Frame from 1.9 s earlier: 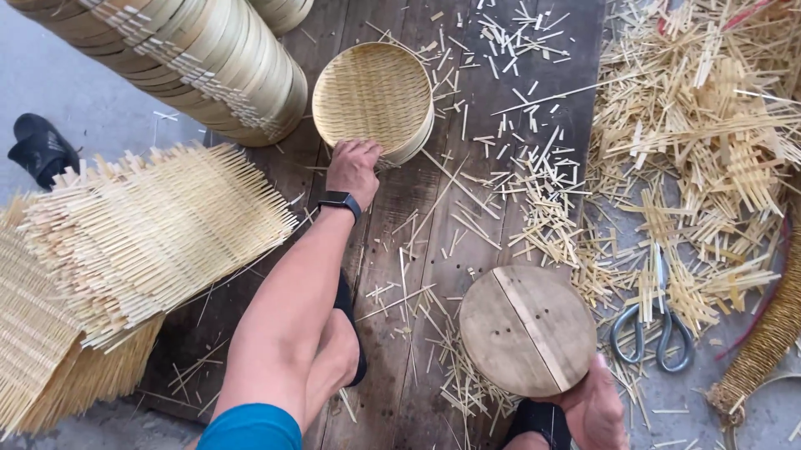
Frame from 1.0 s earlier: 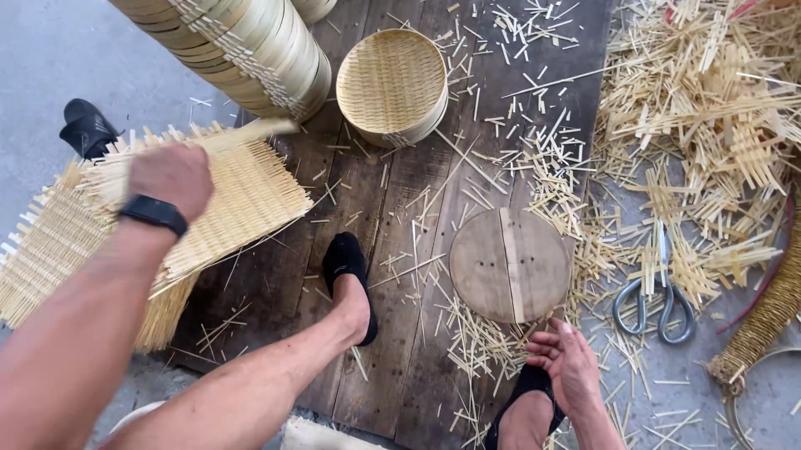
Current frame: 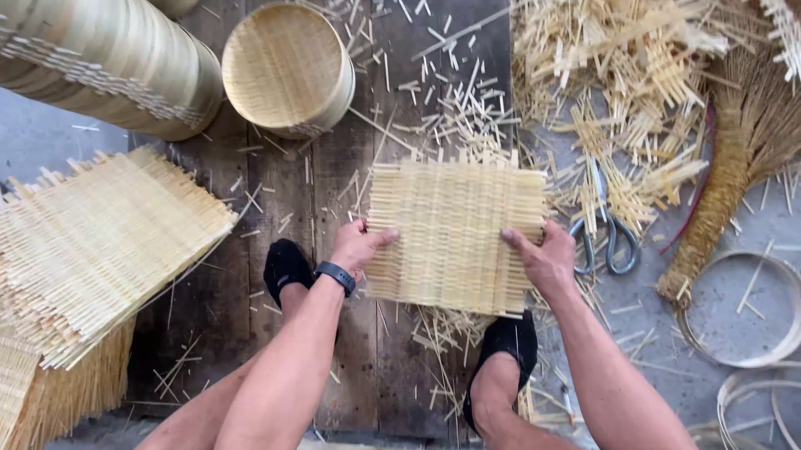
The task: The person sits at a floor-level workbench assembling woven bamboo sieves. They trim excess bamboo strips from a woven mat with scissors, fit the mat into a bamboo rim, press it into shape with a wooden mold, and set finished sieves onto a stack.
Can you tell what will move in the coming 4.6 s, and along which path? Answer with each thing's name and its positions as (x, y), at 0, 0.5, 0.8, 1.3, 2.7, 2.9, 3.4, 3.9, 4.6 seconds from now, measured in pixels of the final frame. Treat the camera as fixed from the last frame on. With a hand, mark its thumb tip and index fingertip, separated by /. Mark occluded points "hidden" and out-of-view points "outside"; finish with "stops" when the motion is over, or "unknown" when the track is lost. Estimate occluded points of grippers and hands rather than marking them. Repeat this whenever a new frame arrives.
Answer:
woven bamboo mat: (456, 238) (465, 216) stops
bamboo rim hoop: (741, 309) (781, 305) outside (512, 300) (438, 277) (434, 218) (453, 198) (460, 210) (454, 207)
left hand: (395, 235)/(389, 227) (373, 208)/(337, 192) (368, 199)/(336, 180) (455, 190)/(469, 197) (400, 178)/(400, 200) (390, 169)/(400, 183) (408, 197)/(403, 191) (408, 205)/(401, 197) (406, 206)/(401, 197)
right hand: (503, 236)/(512, 229) (697, 327)/(714, 329) (769, 343)/(768, 337) (567, 313)/(568, 269) (584, 192)/(570, 227) (557, 189)/(541, 194) (523, 202)/(531, 188) (522, 206)/(531, 199) (529, 207)/(536, 198)

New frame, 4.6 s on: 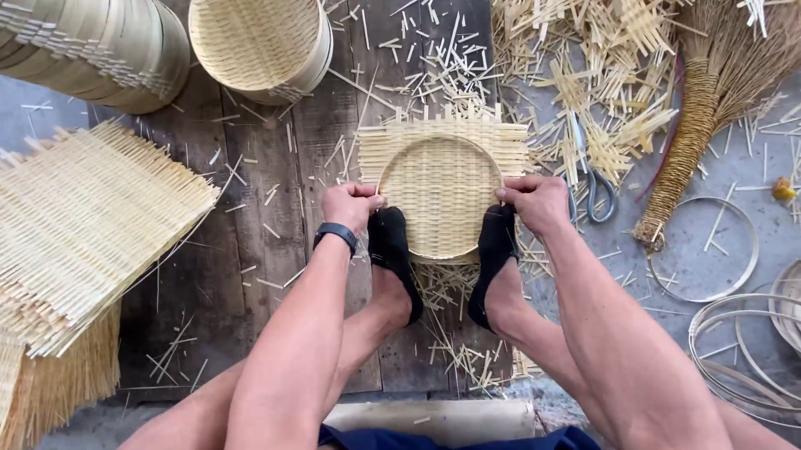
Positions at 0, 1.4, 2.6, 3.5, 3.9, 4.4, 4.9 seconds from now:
round wooden mold: hidden hidden hidden (438, 198) (453, 175) (446, 199) (453, 211)
woven bamboo mat: (441, 194) (434, 195) (441, 206) (447, 198) (467, 162) (456, 189) (461, 205)
bamboo rim hoop: (439, 196) (435, 205) (439, 213) (448, 188) (453, 175) (446, 199) (453, 211)
large metal scissors: (584, 175) (584, 175) (584, 175) (560, 195) (562, 214) (533, 226) (514, 209)
left hand: (380, 202)/(375, 194) (430, 143)/(434, 149) (431, 139)/(424, 158) (442, 242)/(404, 190) (481, 209)/(459, 158) (463, 219)/(435, 169) (461, 231)/(450, 172)
right hand: (502, 195)/(507, 187) (450, 154)/(456, 141) (466, 150)/(470, 173) (557, 227)/(572, 215) (555, 230)/(559, 225) (531, 237)/(557, 230) (528, 213)/(549, 206)

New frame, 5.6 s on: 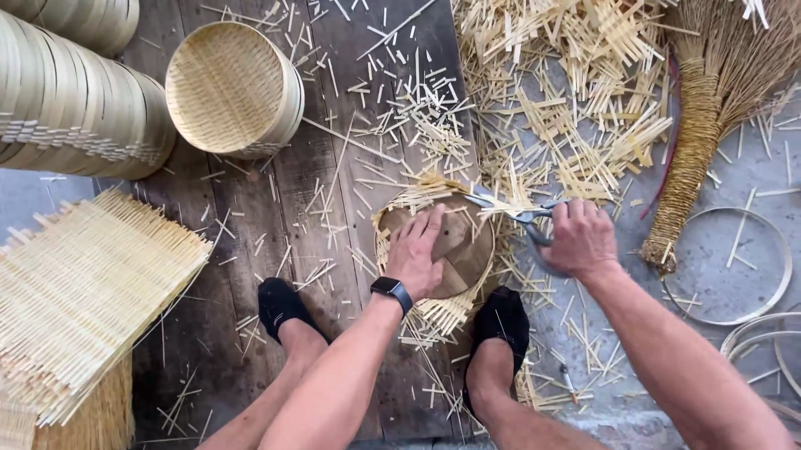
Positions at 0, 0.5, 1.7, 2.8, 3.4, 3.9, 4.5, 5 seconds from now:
round wooden mold: (438, 244) (439, 240) (441, 241) (433, 241) (437, 247) (434, 254) (431, 258) (451, 256)
large metal scissors: (523, 217) (509, 213) (516, 213) (522, 218) (507, 211) (509, 215) (531, 199) (605, 182)
trimmed strip of woven bamboo: (482, 200) (468, 194) (513, 216) (543, 240) (542, 245) (568, 265) (589, 261) hidden
left hand: (440, 261)/(442, 203) (436, 261)/(461, 220) (460, 259)/(424, 200) (452, 270)/(449, 213) (433, 277)/(461, 240) (429, 296)/(457, 260) (423, 312)/(451, 274) (412, 195)/(406, 204)
right hand: (539, 228)/(563, 220) (520, 224)/(548, 213) (540, 230)/(553, 210) (544, 228)/(555, 220) (533, 221)/(549, 213) (532, 228)/(546, 217) (545, 213)/(560, 218) (516, 226)/(516, 216)

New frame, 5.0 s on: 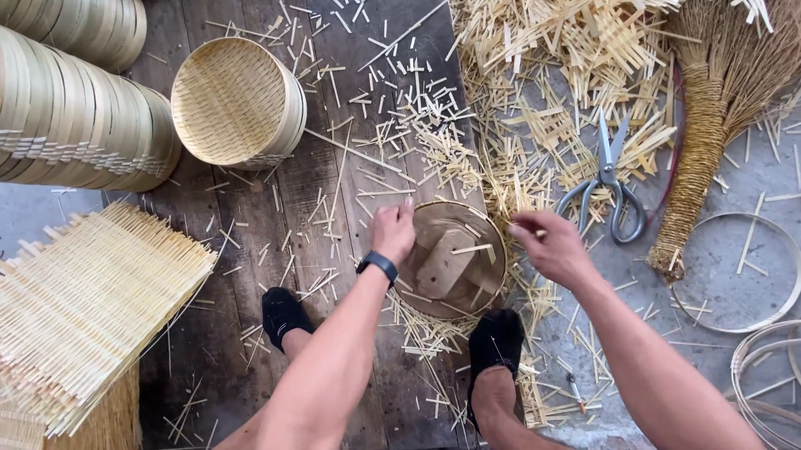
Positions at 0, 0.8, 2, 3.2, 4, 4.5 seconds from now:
round wooden mold: (447, 259) (447, 259) (432, 238) (489, 262) (541, 257) (556, 264)
woven bamboo mat: hidden hidden hidden (414, 245) (412, 223) (182, 93)
bamboo rim hoop: (447, 259) (453, 262) (431, 238) (414, 245) (412, 223) (182, 93)
left hand: (409, 200)/(405, 209) (398, 232)/(392, 230) (407, 281)/(401, 271) (357, 222)/(374, 217) (366, 268)/(382, 257) (224, 162)/(229, 140)
right hand: (515, 228)/(515, 218) (501, 250)/(506, 245) (487, 253)/(502, 237) (509, 258)/(501, 227) (568, 267)/(561, 237) (582, 271)/(577, 249)

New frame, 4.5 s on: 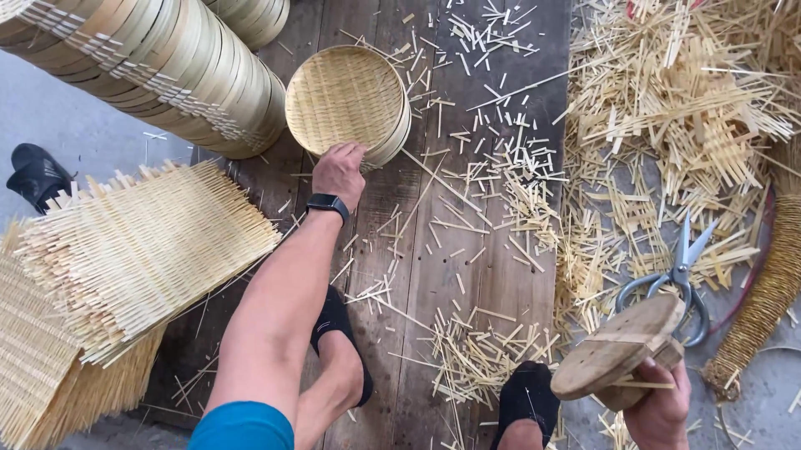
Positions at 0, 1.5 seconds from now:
round wooden mold: (621, 347) (485, 296)
left hand: (353, 164)/(363, 148) (374, 151)/(373, 144)
right hand: (651, 361)/(649, 339) (533, 345)/(522, 337)

